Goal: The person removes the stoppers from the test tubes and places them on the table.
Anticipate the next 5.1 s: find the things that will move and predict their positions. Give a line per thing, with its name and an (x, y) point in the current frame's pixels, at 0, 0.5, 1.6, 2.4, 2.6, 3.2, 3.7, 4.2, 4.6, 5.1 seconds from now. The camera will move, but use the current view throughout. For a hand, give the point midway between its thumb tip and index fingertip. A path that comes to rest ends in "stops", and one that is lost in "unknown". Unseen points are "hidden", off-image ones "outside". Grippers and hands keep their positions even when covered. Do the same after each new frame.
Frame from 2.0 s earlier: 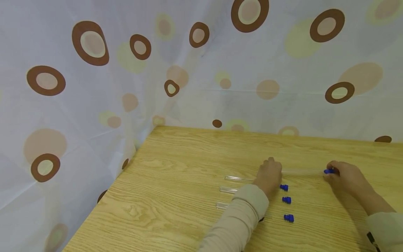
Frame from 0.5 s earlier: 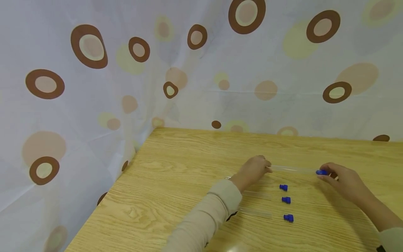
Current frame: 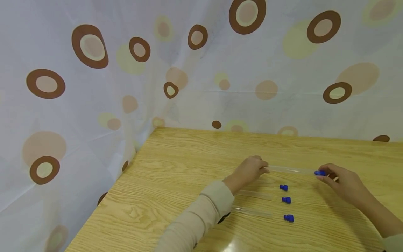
clear glass test tube: (290, 170) (284, 172) (275, 173) (267, 172) (267, 173) (265, 173) (263, 173) stops
blue stopper: (320, 173) (314, 176) (305, 176) (297, 174) (297, 175) (294, 175) (291, 175) stops
left hand: (271, 168) (264, 168) (255, 169) (248, 169) (248, 170) (246, 169) (244, 169) stops
right hand: (316, 173) (311, 176) (304, 174) (297, 175) (296, 176) (295, 177) (293, 177) (288, 175) (291, 176) (292, 178)

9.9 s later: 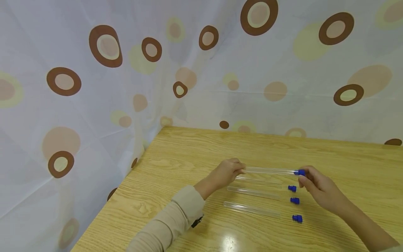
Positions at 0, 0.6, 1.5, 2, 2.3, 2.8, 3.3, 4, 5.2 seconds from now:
clear glass test tube: (269, 171) (269, 172) (268, 173) (268, 173) (268, 173) (269, 173) (269, 173) (262, 171) (260, 170)
blue stopper: (300, 172) (300, 175) (297, 177) (297, 177) (298, 177) (299, 177) (299, 178) (295, 179) (293, 174)

